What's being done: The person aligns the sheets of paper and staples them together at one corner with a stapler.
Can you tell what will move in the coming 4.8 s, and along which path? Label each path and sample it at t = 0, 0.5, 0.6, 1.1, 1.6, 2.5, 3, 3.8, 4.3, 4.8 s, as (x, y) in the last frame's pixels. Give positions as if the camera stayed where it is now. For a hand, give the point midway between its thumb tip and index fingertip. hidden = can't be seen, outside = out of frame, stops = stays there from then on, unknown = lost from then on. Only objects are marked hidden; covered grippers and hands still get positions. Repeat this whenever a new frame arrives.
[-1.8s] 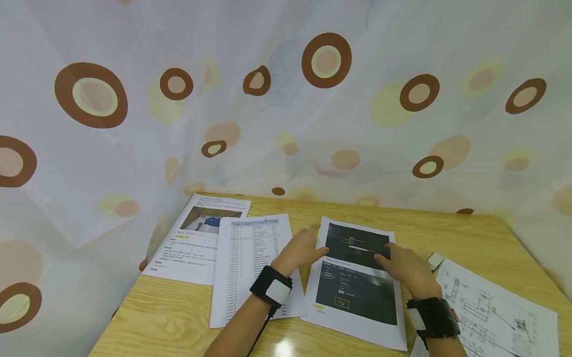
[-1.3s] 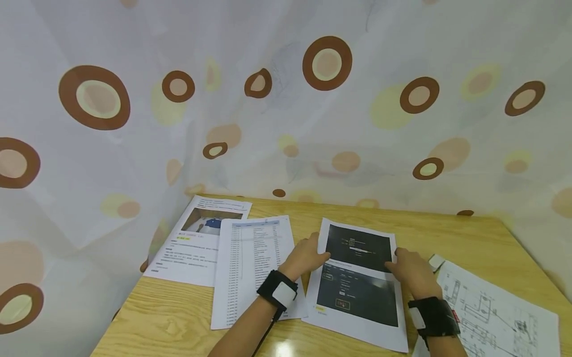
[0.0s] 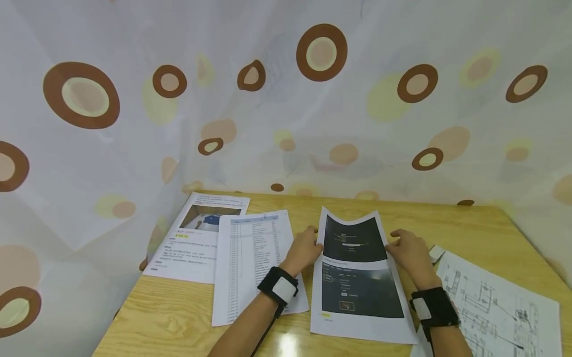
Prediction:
sheet with two dark screenshots: (357, 267) (356, 253) (356, 252) (355, 250) (353, 253) (350, 262) (352, 278) (354, 298) (354, 307) (352, 308)
left hand: (324, 233) (320, 227) (320, 225) (318, 221) (318, 223) (314, 231) (312, 247) (316, 262) (318, 270) (317, 273)
right hand: (393, 238) (395, 228) (396, 226) (397, 226) (393, 232) (395, 243) (397, 259) (394, 277) (393, 285) (393, 288)

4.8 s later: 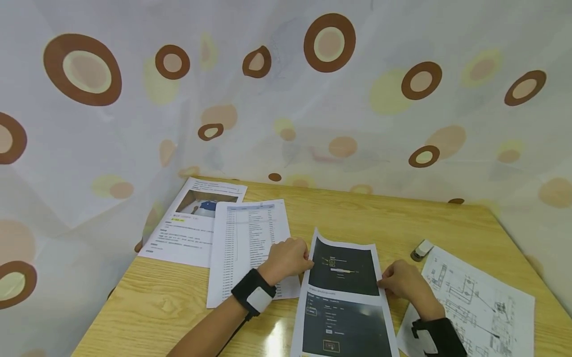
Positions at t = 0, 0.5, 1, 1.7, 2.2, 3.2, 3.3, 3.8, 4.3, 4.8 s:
left hand: (312, 263) (302, 255) (273, 237) (257, 228) (245, 229) (235, 229) (234, 228) (228, 228) stops
right hand: (384, 280) (385, 279) (385, 262) (352, 243) (332, 242) (299, 234) (299, 234) (299, 234) (297, 238) (295, 241)

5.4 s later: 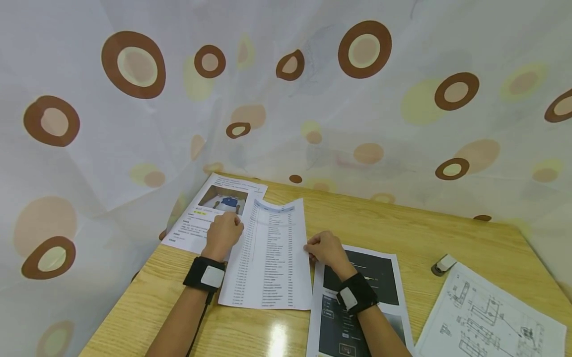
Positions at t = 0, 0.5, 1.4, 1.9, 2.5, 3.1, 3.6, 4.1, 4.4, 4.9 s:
sheet with printed table: (271, 252) (271, 250) (276, 247) (284, 250) (293, 252) (304, 256) (313, 259) (323, 264) (330, 266) (342, 271)
left hand: (250, 224) (249, 219) (253, 215) (261, 218) (271, 222) (281, 226) (289, 228) (298, 233) (304, 234) (314, 238)
right hand: (311, 246) (312, 245) (319, 244) (326, 248) (336, 250) (346, 256) (355, 258) (367, 264) (375, 267) (388, 273)

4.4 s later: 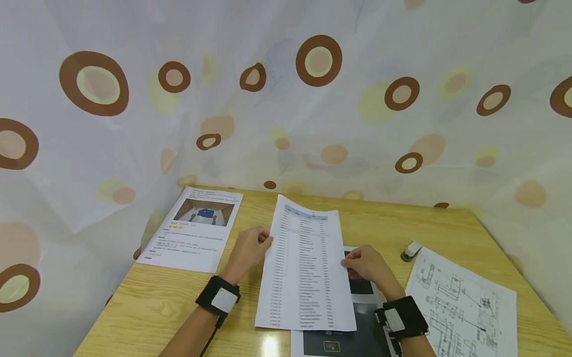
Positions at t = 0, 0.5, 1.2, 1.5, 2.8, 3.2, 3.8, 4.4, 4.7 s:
sheet with printed table: (307, 264) (318, 267) (327, 274) (330, 277) (334, 283) stops
left hand: (280, 236) (289, 238) (297, 246) (300, 248) (300, 260) (300, 257) (299, 257) (297, 255) (291, 249)
right hand: (348, 260) (360, 264) (370, 271) (372, 273) (377, 278) (377, 279) (377, 280) (380, 279) (375, 267)

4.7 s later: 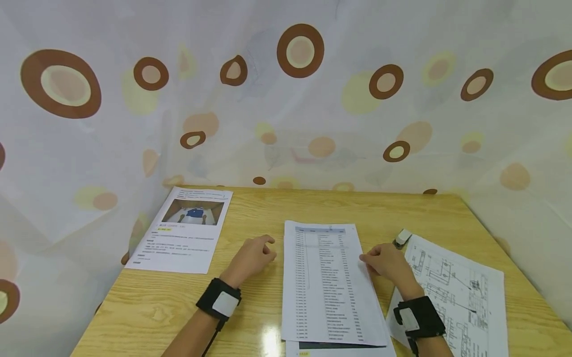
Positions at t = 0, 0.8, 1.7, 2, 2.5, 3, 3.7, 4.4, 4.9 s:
left hand: (282, 245) (275, 239) (261, 234) (253, 233) (236, 231) (221, 228) (194, 219) (181, 226) (178, 231)
right hand: (367, 258) (325, 247) (291, 242) (288, 241) (277, 239) (264, 237) (250, 235) (243, 238) (240, 234)

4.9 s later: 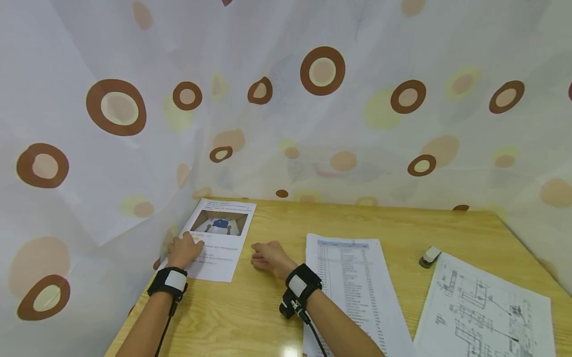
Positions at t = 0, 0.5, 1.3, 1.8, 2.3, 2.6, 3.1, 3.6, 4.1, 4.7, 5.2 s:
sheet with photo and text: (209, 238) (209, 238) (220, 237) (226, 237) (238, 234) (243, 231) (250, 229) (261, 227) (273, 226) (293, 232) (307, 236)
left hand: (204, 239) (202, 239) (199, 237) (205, 233) (215, 223) (221, 219) (227, 217) (238, 216) (251, 220) (268, 228) (282, 235)
right hand: (262, 244) (259, 244) (260, 245) (254, 253) (265, 253) (271, 252) (279, 251) (294, 250) (310, 246) (335, 250) (349, 255)

